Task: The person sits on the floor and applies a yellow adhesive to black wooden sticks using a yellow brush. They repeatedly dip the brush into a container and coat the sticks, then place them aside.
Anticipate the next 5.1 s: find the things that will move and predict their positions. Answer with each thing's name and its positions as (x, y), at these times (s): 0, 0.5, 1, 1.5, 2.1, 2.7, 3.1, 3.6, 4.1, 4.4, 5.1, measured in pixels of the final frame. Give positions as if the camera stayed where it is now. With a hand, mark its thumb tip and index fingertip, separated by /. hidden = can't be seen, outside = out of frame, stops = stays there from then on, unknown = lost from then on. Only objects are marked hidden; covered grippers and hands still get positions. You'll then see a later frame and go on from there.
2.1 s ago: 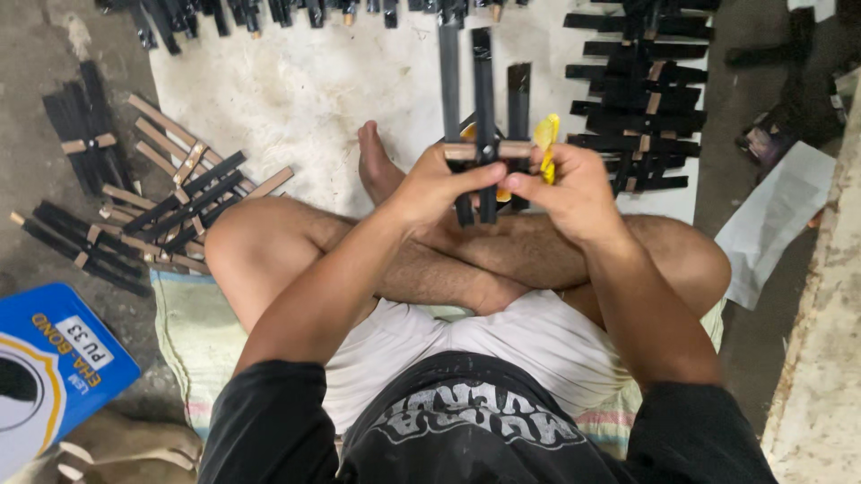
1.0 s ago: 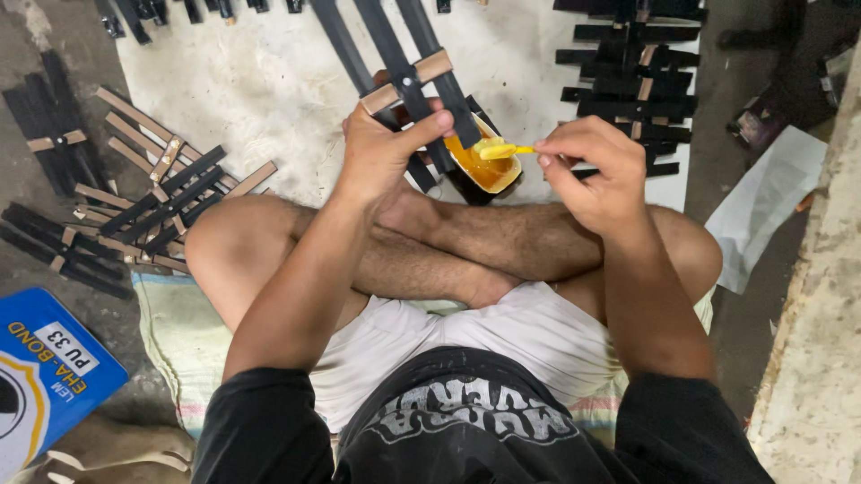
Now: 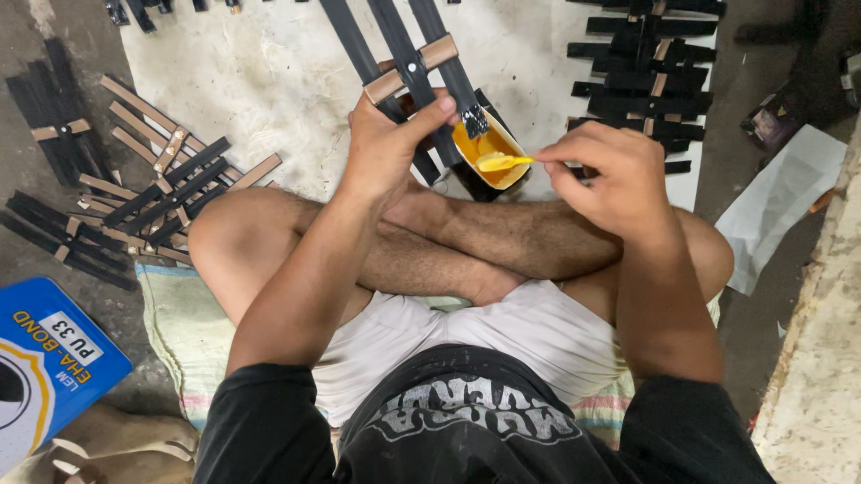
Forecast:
yellow toothbrush: (522, 161) (495, 154) (496, 166) (490, 170) (477, 179) (575, 145) (720, 94) (573, 65) (532, 81) (503, 130) (638, 50)
black three-strip strap piece: (412, 69) (430, 69) (439, 76) (425, 55) (421, 53) (502, 147) (661, 115) hidden hidden hidden hidden
black three-strip strap piece: (174, 199) (174, 199) (174, 199) (174, 199) (174, 199) (174, 199) (174, 199) (174, 199) (174, 199) (144, 192) (380, 145)
left hand: (453, 104)/(443, 81) (457, 113)/(441, 78) (458, 126)/(447, 87) (414, 76)/(433, 83) (411, 71)/(448, 59) (501, 169)/(510, 153) (458, 149)/(445, 95) (557, 168)/(542, 119) unknown
right hand: (552, 164)/(545, 154) (522, 158)/(515, 149) (524, 169)/(515, 159) (519, 166)/(513, 160) (503, 179)/(494, 172) (527, 152)/(535, 133) (676, 109)/(684, 96) (576, 104)/(601, 69) (549, 101)/(553, 87) (517, 136)/(511, 123) (642, 85)/(658, 67)

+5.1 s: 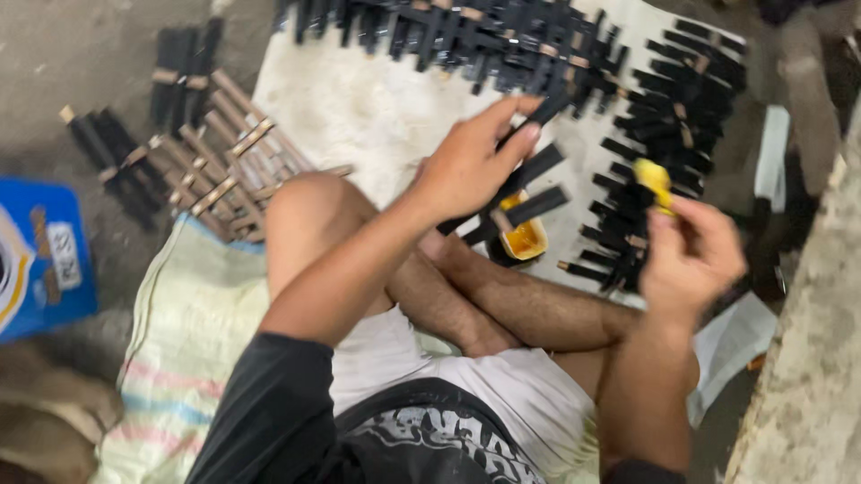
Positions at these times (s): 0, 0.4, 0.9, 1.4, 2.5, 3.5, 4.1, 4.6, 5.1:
yellow toothbrush: (661, 194) (585, 204) (595, 200) (587, 228) (603, 236) (569, 245) (588, 224) (548, 228) (562, 240)
black three-strip strap piece: (495, 181) (515, 246) (520, 245) (519, 239) (535, 248) (519, 222) (544, 177) (521, 146) (519, 139)
left hand: (522, 135)/(529, 114) (531, 202)/(538, 186) (527, 201)/(532, 191) (538, 215)/(534, 207) (549, 242)/(546, 216) (533, 201)/(517, 173) (536, 216)/(534, 208) (520, 178)/(516, 171) (516, 171)/(515, 161)
right hand: (658, 217)/(673, 208) (600, 221)/(605, 209) (596, 210)/(604, 200) (575, 238)/(592, 225) (564, 235)/(572, 228) (548, 246)/(556, 232) (573, 234)/(586, 220) (563, 234)/(566, 226) (575, 246)/(576, 235)

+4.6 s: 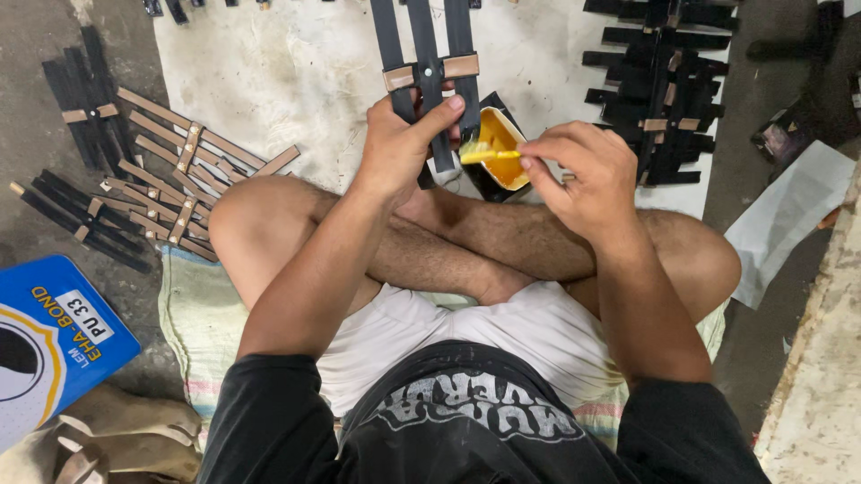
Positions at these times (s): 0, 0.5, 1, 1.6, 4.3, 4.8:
yellow toothbrush: (509, 155) (532, 162) (503, 161) (526, 166) (649, 157) (588, 369)
black three-strip strap piece: (428, 71) (422, 62) (440, 74) (426, 48) hidden hidden
left hand: (459, 102)/(455, 92) (452, 95)/(453, 77) (465, 113)/(465, 89) (445, 101)/(458, 61) (205, 167)/(156, 158) (445, 359)/(474, 275)
right hand: (529, 156)/(528, 148) (550, 164)/(548, 151) (525, 162)/(524, 154) (542, 166)/(548, 156) (655, 180)/(663, 169) (558, 391)/(553, 363)

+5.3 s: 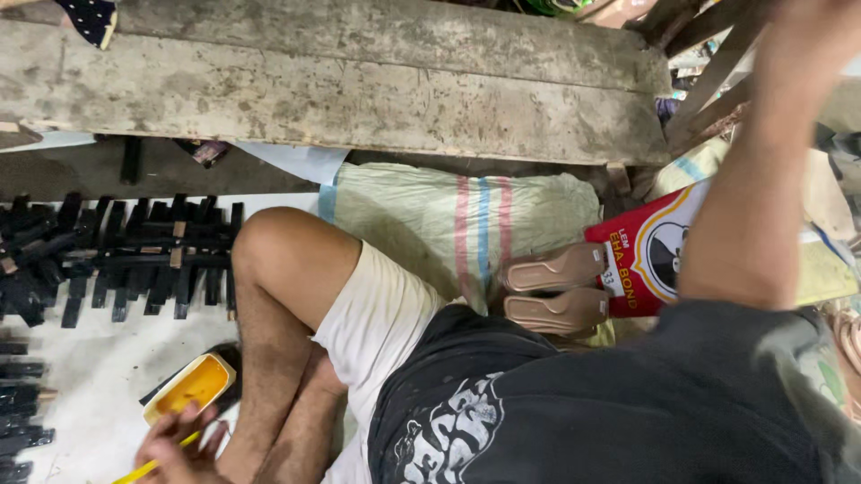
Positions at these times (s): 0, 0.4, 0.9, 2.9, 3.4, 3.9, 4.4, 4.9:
yellow toothbrush: (155, 464) outside outside hidden hidden outside outside outside
left hand: (152, 442)/(169, 425) outside/(159, 463) (145, 468)/(203, 471) unknown
right hand: (805, 7)/outside outside (765, 3)/(746, 2) (174, 279)/(159, 265) (163, 285)/(157, 272) (164, 292)/(162, 284) (152, 280)/(151, 270) (243, 206)/(240, 198)

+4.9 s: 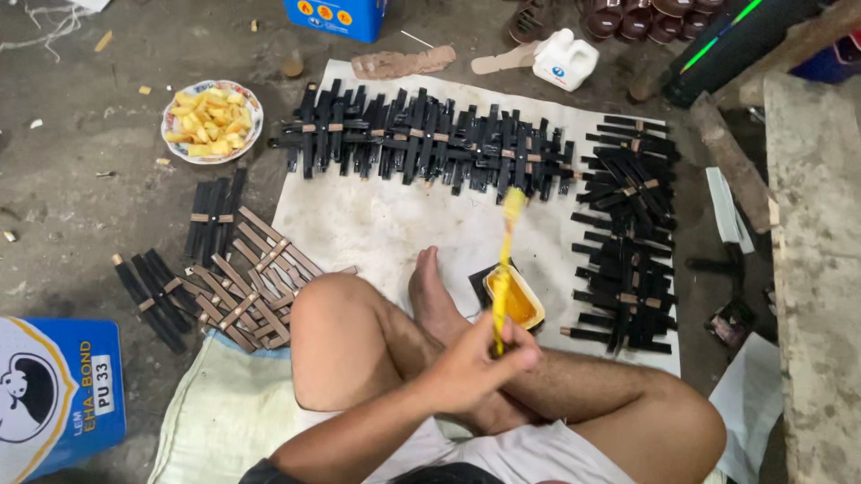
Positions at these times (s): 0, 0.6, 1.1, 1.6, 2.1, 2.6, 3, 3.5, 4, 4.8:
yellow toothbrush: (504, 269) (598, 359) (715, 361) (560, 274) (534, 309) (564, 330) (597, 290) (570, 285) (588, 280) (566, 289)
black three-strip strap piece: (273, 254) (273, 254) (273, 254) (271, 252) (232, 251) (381, 200) (474, 288) (484, 326) (483, 331) (482, 339)
left hand: (529, 360)/(515, 346) (564, 432)/(539, 358) (324, 440)/(294, 383) (295, 243)/(243, 231) (236, 243)/(229, 226) (407, 189)/(380, 182) (508, 268)/(498, 255) (525, 300)/(523, 287) (527, 296)/(528, 286) (525, 292)/(524, 287)
right hand: (710, 437)/(709, 426) (565, 341)/(564, 330) (662, 361)/(691, 355) (580, 287)/(582, 277) (547, 317)/(548, 311) (577, 336)/(581, 332) (600, 303)/(603, 295) (585, 292)/(592, 286) (594, 290)/(601, 284) (577, 296)/(580, 289)

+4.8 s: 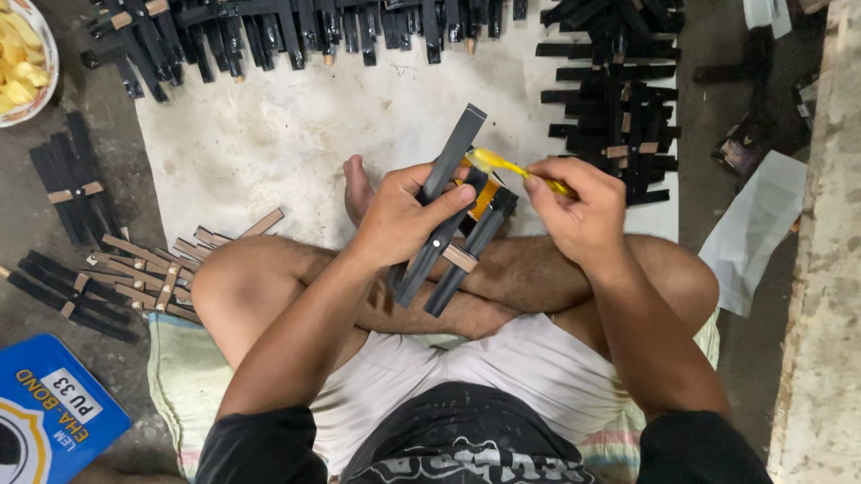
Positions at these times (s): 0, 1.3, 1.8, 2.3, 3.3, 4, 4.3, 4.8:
yellow toothbrush: (519, 171) (536, 155) (548, 140) (569, 172) (503, 197) (497, 189) (509, 194) (499, 203)
black three-strip strap piece: (437, 242) (447, 245) (453, 247) (468, 184) (402, 145) (397, 141) stops
left hand: (464, 191)/(466, 178) (466, 187)/(483, 156) (457, 180)/(475, 156) (400, 130)/(450, 124) (444, 168)/(406, 120) (437, 164)/(400, 117) stops
right hand: (535, 177)/(538, 165) (553, 163)/(559, 154) (554, 158)/(560, 148) (519, 196)/(520, 179) (516, 199)/(513, 193) (524, 190)/(522, 184) (531, 195)/(528, 187) (526, 201)/(525, 193)

